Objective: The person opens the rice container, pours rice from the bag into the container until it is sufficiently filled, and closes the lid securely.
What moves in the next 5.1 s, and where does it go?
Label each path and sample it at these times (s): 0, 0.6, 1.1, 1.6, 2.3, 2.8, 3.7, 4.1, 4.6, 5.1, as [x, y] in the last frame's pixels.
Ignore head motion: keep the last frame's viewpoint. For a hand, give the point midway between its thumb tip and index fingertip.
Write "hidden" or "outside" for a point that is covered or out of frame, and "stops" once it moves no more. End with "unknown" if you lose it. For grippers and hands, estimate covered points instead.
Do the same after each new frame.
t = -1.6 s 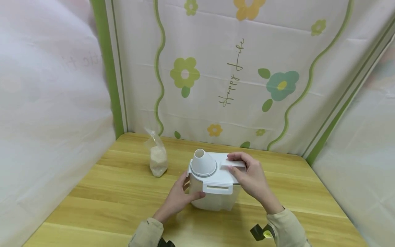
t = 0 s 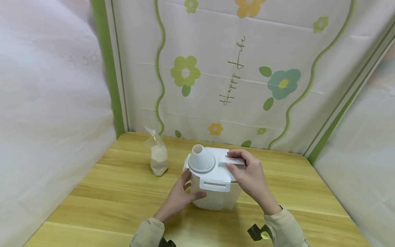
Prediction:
white container lid with spout: [215, 166] [228, 160] [257, 158] [273, 168] [276, 183] [277, 188] [277, 191] [276, 192] [280, 195] [280, 195]
right hand: [228, 161] [244, 159] [271, 163] [287, 173] [290, 191] [291, 194] [289, 198] [290, 198] [270, 181] [238, 184]

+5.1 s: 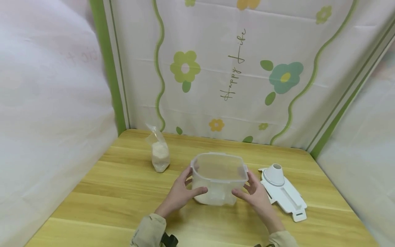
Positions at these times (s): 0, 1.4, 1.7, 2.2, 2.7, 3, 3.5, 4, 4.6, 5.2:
left hand: [201, 176] [190, 178] [187, 179] [150, 153] [146, 147] [150, 148] [155, 152] [155, 152] [160, 155] [163, 156]

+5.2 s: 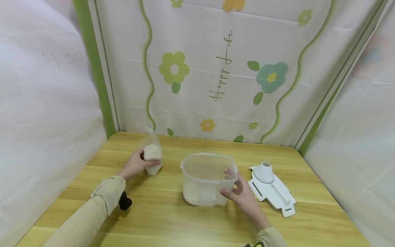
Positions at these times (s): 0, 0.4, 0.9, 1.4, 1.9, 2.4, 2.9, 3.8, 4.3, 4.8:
clear plastic rice bag: [152, 154] [152, 154] [152, 154] [157, 158] [163, 150] [175, 146] [187, 145] [199, 150] [206, 159] [207, 164]
left hand: [154, 158] [155, 159] [155, 160] [158, 163] [164, 157] [177, 154] [183, 151] [190, 150] [192, 155] [194, 157]

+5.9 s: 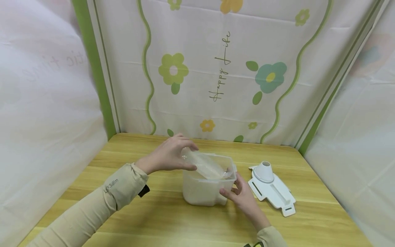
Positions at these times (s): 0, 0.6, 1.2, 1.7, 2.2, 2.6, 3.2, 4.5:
left hand: [196, 161] [197, 162] [199, 158] [197, 156] [194, 153] [196, 155] [196, 156] [192, 155]

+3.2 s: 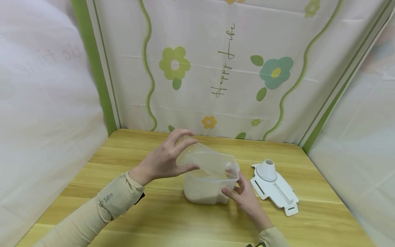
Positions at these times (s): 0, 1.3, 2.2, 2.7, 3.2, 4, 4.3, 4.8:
clear plastic rice bag: [204, 160] [204, 160] [196, 158] [178, 149] [172, 148] [155, 150] [148, 153] [138, 163]
left hand: [198, 156] [194, 155] [181, 157] [161, 156] [152, 157] [137, 156] [133, 157] [124, 161]

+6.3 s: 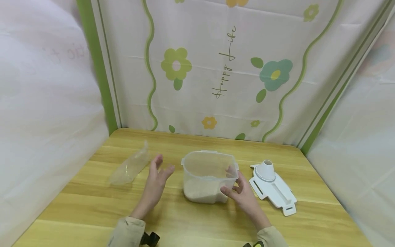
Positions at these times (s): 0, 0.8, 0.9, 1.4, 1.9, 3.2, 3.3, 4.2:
left hand: [164, 161] [178, 173] [179, 173] [186, 177] stops
right hand: [226, 179] [226, 180] [226, 180] [226, 179] [226, 180] [285, 176] [285, 176] [279, 181]

